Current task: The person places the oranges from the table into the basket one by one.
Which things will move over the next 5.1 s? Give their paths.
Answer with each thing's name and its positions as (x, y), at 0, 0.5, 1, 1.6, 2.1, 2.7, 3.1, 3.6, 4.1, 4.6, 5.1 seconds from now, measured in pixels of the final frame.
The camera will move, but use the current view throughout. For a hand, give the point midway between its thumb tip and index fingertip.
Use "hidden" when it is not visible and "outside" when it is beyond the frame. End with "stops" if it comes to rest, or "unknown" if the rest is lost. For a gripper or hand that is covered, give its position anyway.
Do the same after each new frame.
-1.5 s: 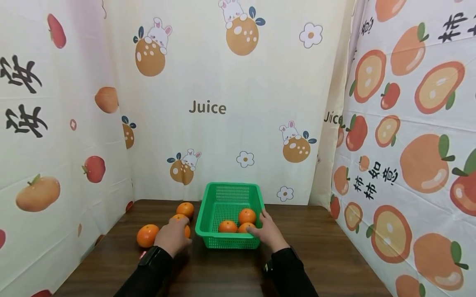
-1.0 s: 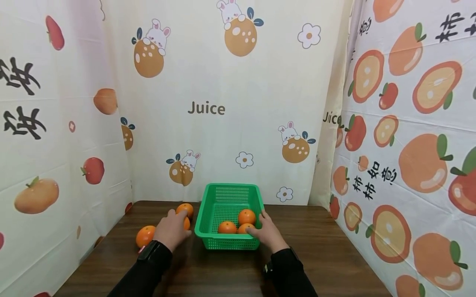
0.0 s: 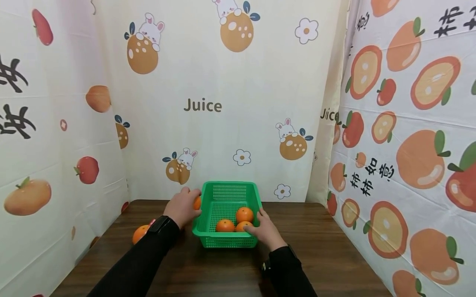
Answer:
orange: (193, 203) (200, 202) (207, 200) (211, 201) (215, 201) (221, 210) (224, 211) (225, 212) (225, 215) stops
left hand: (200, 204) (206, 205) (214, 203) (218, 203) (221, 205) (228, 209) (228, 206) (229, 211) (230, 215) (230, 218) unknown

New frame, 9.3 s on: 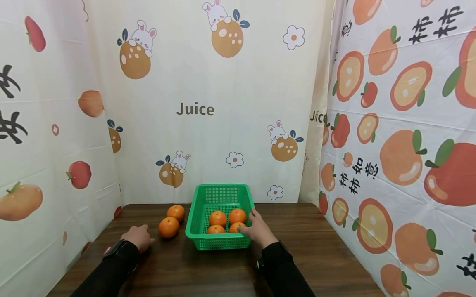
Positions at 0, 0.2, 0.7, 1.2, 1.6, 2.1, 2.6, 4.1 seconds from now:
orange: (139, 239) (139, 239) (139, 239) (142, 241) (142, 241) (142, 241) (142, 241) (146, 231)

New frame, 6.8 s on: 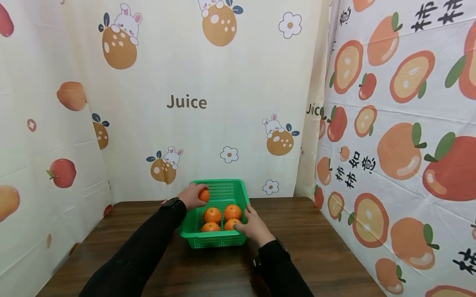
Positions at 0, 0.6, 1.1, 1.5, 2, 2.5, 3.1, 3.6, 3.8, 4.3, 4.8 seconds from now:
orange: (202, 196) (200, 196) (201, 200) (202, 204) (202, 207) (202, 208) (202, 210) (204, 209) (207, 205) (204, 207) (204, 207)
left hand: (206, 197) (204, 199) (204, 203) (206, 207) (205, 210) (204, 211) (206, 212) (205, 210) (205, 210) (199, 214) (194, 224)

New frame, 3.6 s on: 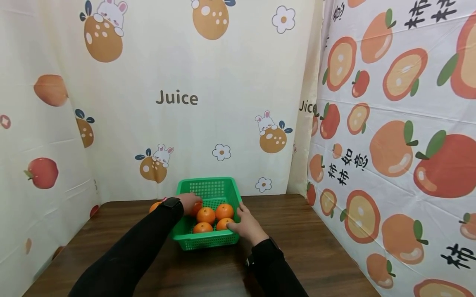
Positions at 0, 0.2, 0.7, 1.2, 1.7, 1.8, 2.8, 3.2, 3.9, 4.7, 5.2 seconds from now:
orange: hidden hidden (150, 227) (150, 227) (150, 227) (150, 227) (150, 227) (151, 229) (147, 234) stops
left hand: (197, 210) (197, 210) (191, 214) (185, 224) (153, 209) (151, 209) (152, 221) (157, 229) (154, 238) stops

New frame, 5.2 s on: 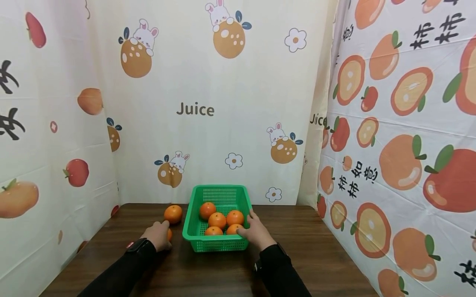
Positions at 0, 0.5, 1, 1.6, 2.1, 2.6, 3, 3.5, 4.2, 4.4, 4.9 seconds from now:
orange: (164, 235) (165, 229) (170, 219) (176, 211) (185, 205) (194, 205) (199, 207) (202, 212) (203, 215) stops
left hand: (168, 240) (170, 233) (174, 222) (181, 216) (190, 207) (198, 207) (205, 212) (207, 216) (207, 219) stops

